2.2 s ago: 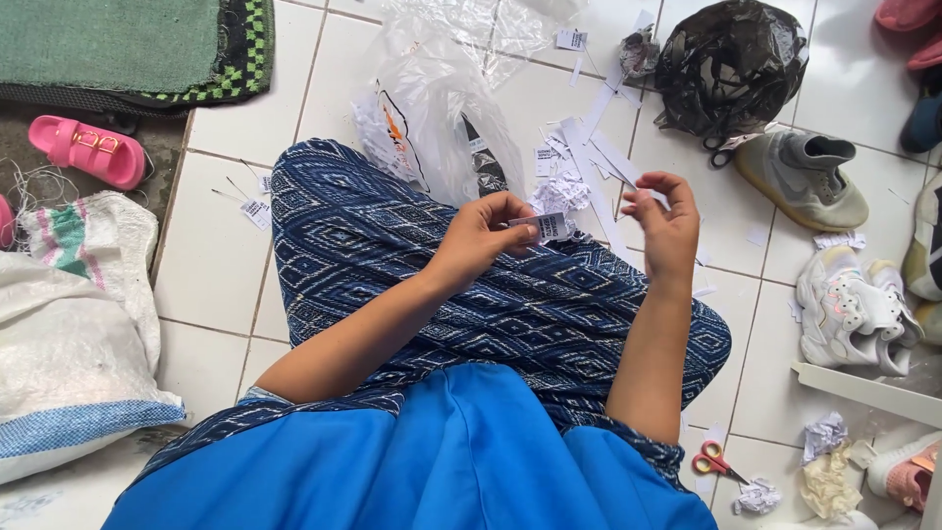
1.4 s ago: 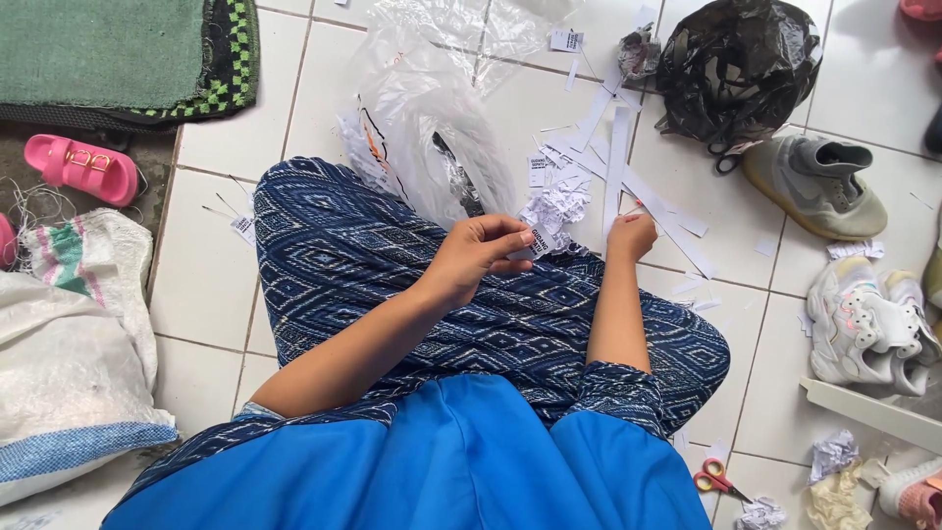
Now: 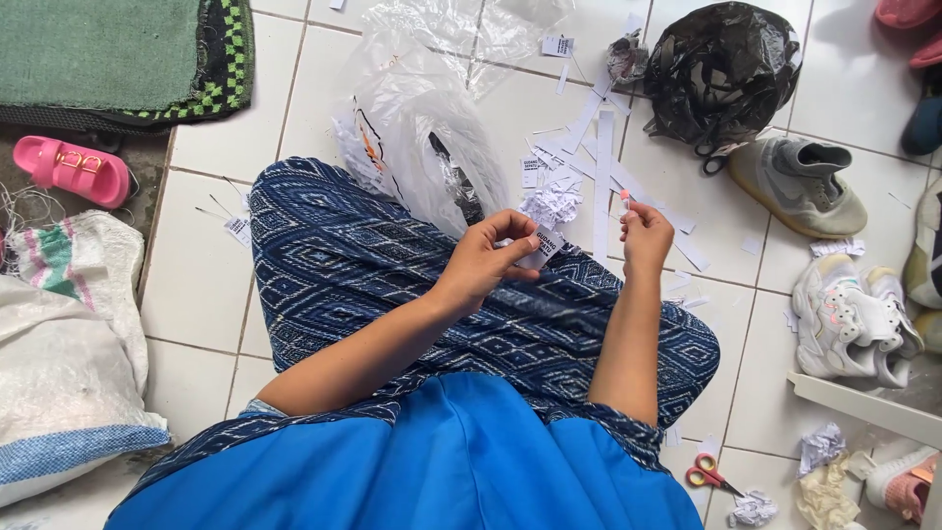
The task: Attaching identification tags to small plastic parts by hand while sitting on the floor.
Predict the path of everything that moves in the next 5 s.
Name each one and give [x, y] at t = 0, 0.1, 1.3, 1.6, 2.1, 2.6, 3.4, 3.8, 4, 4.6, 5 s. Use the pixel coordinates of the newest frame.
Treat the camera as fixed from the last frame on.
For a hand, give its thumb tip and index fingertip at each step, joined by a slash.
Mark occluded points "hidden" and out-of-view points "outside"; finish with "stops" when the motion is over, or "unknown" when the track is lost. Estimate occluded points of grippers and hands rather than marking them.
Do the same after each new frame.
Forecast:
white printed paper tag: [543, 246] [547, 251] [539, 276] [544, 280] [548, 282] [548, 282] [536, 294] [539, 289] [542, 289] stops
needle with red head: [627, 200] [635, 201] [607, 317] [597, 296] [593, 293] [593, 294] [587, 286] [589, 286] [593, 292] [596, 302] [593, 302]
left hand: [539, 241]/[538, 235] [541, 248]/[537, 241] [540, 270]/[543, 259] [545, 278]/[544, 267] [542, 278]/[546, 267] [537, 276]/[545, 269] stops
right hand: [630, 216]/[628, 208] [638, 219]/[632, 212] [565, 296]/[569, 295] [554, 292]/[558, 288] [551, 296]/[554, 285] [550, 294]/[554, 285] [544, 285]/[549, 282] [545, 288]/[550, 281] [549, 299]/[553, 286] stops

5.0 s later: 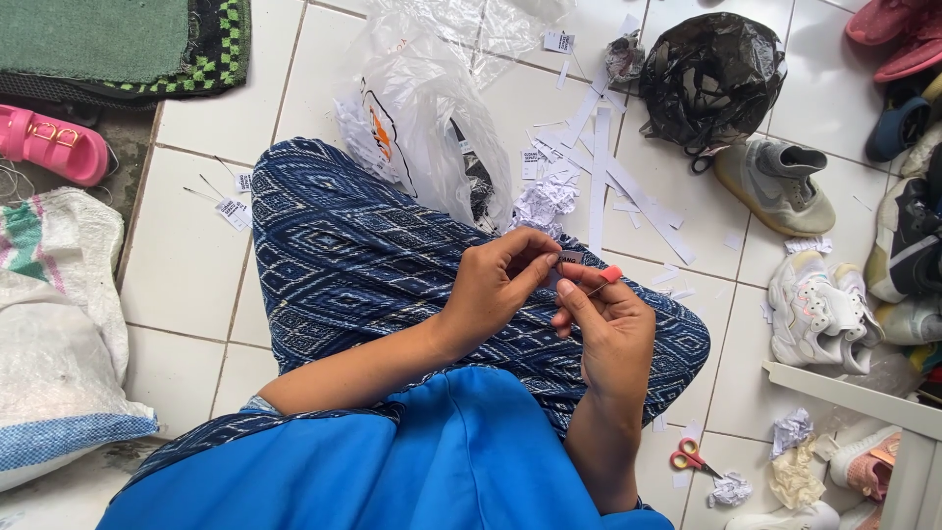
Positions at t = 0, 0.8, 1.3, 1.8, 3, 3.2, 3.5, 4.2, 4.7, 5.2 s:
white printed paper tag: [564, 264] [558, 255] [554, 261] [558, 256] [559, 247] [560, 246] [559, 245] [562, 255] stops
needle with red head: [606, 278] [595, 274] [594, 270] [593, 265] [577, 246] [577, 243] [581, 239] [602, 246] [596, 261] [583, 264]
right hand: [563, 282]/[565, 265] [552, 274]/[553, 262] [554, 268]/[555, 261] [558, 264]/[556, 261] [569, 255]/[572, 250] [570, 251]/[571, 248] [569, 250]/[568, 247] [580, 266]/[576, 264] [576, 272]/[572, 269] [573, 270]/[569, 264]

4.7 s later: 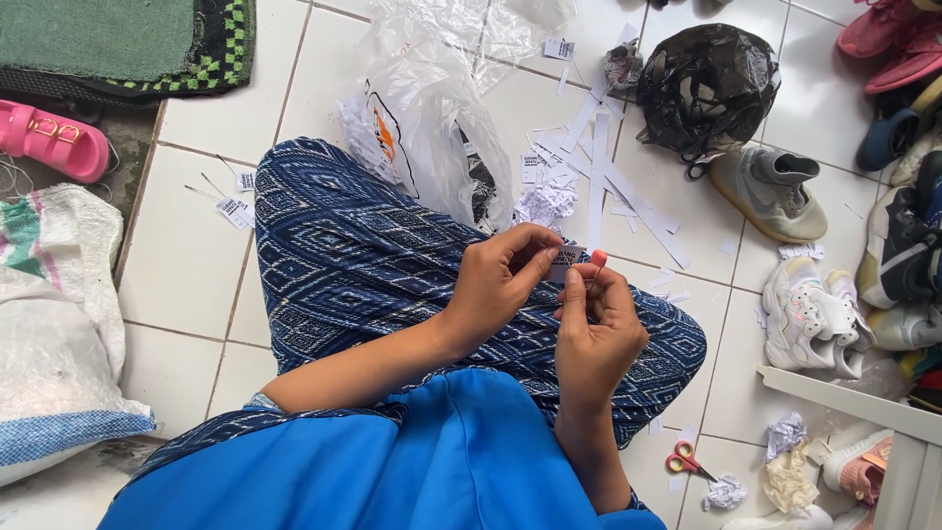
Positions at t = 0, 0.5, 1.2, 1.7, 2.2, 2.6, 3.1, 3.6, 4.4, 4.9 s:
white printed paper tag: [565, 261] [562, 260] [561, 258] [556, 260] [493, 209] [465, 211] [453, 256] [454, 243] [502, 259] [553, 294]
needle with red head: [598, 262] [585, 264] [592, 250] [587, 257] [656, 220] [619, 221] stops
thin black string fastener: hidden hidden hidden hidden hidden hidden hidden hidden [543, 241] [555, 222]
left hand: [555, 251]/[565, 243] [552, 251]/[564, 242] [554, 261]/[566, 252] [545, 251]/[553, 245] [483, 199]/[486, 193] [460, 194]/[462, 179] [451, 232]/[459, 214] [447, 223]/[455, 200] [500, 242]/[514, 223] [556, 276]/[567, 267]
right hand: [577, 273]/[573, 270] [574, 271]/[570, 266] [571, 260]/[565, 257] [567, 266]/[559, 267] [633, 225]/[631, 226] [608, 225]/[640, 235] [488, 225]/[470, 208] [489, 215]/[493, 215] [570, 244]/[573, 244] [554, 305]/[552, 275]

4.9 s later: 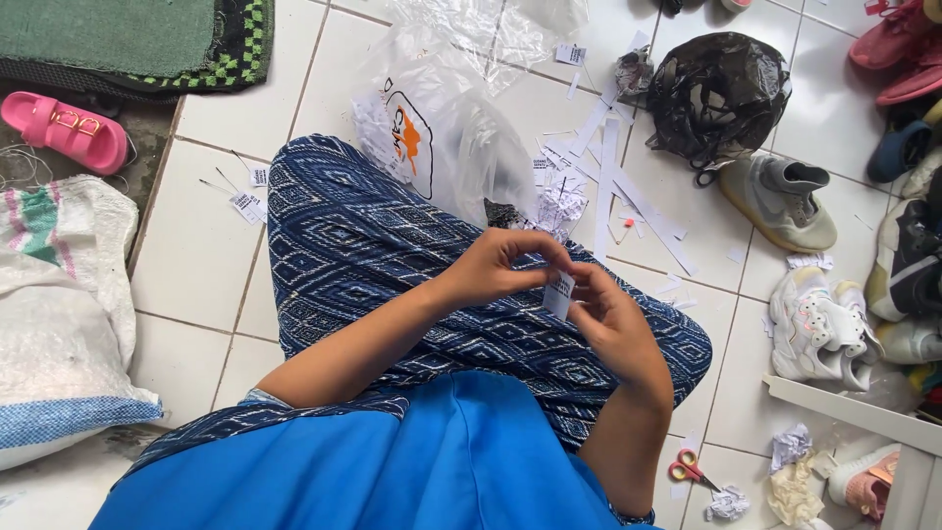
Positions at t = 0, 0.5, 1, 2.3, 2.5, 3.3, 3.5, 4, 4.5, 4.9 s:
white printed paper tag: [558, 294] [553, 287] [557, 272] [560, 273] hidden hidden hidden [558, 261] [555, 261] [550, 265]
thin black string fastener: [562, 224] [579, 246] [556, 251] hidden hidden hidden hidden [565, 255] [535, 247] [571, 308]
left hand: [562, 277]/[573, 268] [551, 272]/[562, 262] [550, 256]/[564, 246] [551, 263]/[561, 264] [551, 259]/[561, 258] [553, 265]/[565, 262] [551, 258]/[562, 256] [549, 253]/[562, 248] [547, 252]/[552, 251] [547, 254]/[549, 257]
right hand: [559, 307]/[557, 276] [620, 225]/[607, 219] [572, 279]/[554, 277] [560, 274]/[549, 283] [560, 267]/[548, 276] [565, 264]/[551, 268] [563, 261]/[551, 265] [561, 265]/[553, 271] [582, 261]/[581, 241] [568, 265]/[561, 257]

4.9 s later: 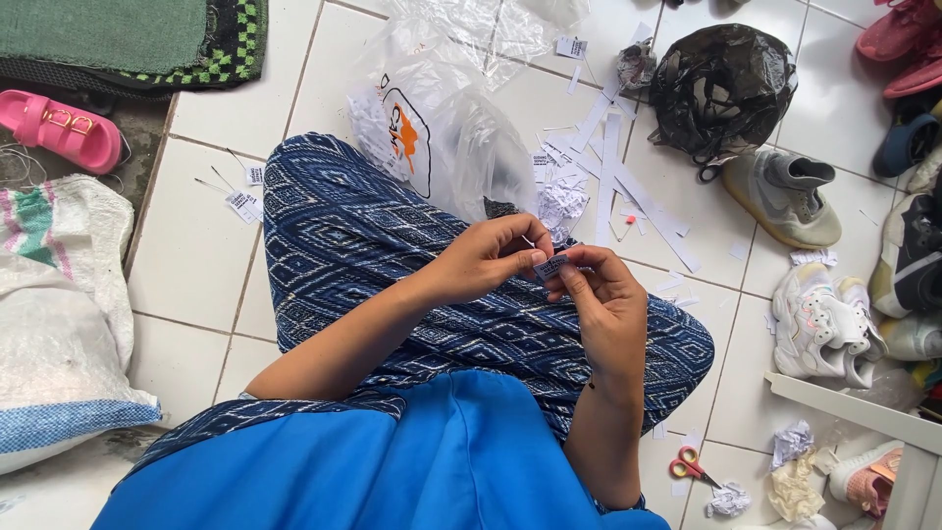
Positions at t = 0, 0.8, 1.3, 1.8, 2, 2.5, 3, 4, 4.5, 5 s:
white printed paper tag: [551, 266] [549, 268] [551, 275] [559, 271] [556, 268] [461, 242] [194, 178] [229, 216] stops
clear plastic bag with orange logo: [442, 137] [442, 137] [442, 137] [442, 137] [442, 137] [442, 137] [442, 137] [441, 120] [440, 123] [438, 107]
thin black string fastener: [573, 311] [586, 346] [563, 292] [568, 285] [547, 260] [465, 243] [189, 152] [197, 214] stops
white printed paper tag: hidden hidden hidden hidden hidden hidden hidden hidden [445, 150] [464, 148]
left hand: [547, 255]/[549, 258] [547, 255]/[550, 266] [538, 247]/[545, 261] [509, 210]/[516, 211] [485, 192]/[496, 181] [472, 247]/[473, 229] [191, 163]/[184, 160] [449, 162]/[442, 131] [411, 150]/[436, 102] [458, 164]/[455, 107]
right hand: [569, 266]/[562, 258] [557, 269]/[555, 265] [557, 276]/[554, 273] [566, 270]/[560, 264] [562, 268]/[557, 262] [474, 244]/[471, 236] [499, 191]/[505, 176] [464, 198]/[471, 173] [440, 164]/[446, 141] [470, 168]/[473, 150]

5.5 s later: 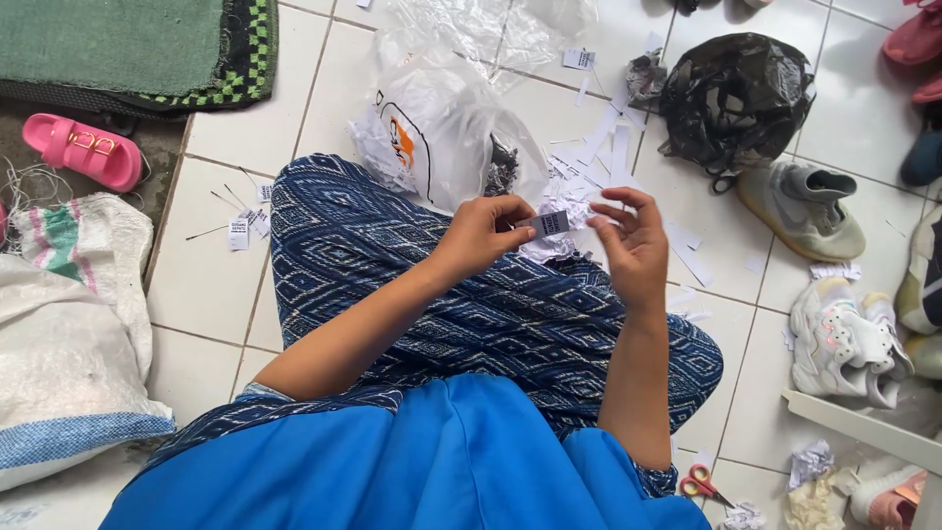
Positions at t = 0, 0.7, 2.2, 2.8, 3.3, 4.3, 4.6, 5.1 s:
needle with red head: [634, 231] [633, 224] [625, 280] [618, 306] [613, 294] stops
white printed paper tag: [552, 222] [553, 242] [569, 262] [568, 281] [571, 286] [566, 293] stops
left hand: [532, 233]/[535, 221] [544, 258]/[545, 246] [564, 265]/[560, 258] [569, 279]/[567, 269] [572, 282]/[574, 271] [567, 282]/[571, 279] stops
right hand: [593, 216]/[610, 192] [620, 242]/[630, 244] [598, 283]/[613, 281] [584, 290]/[588, 286] [578, 291]/[579, 286] stops

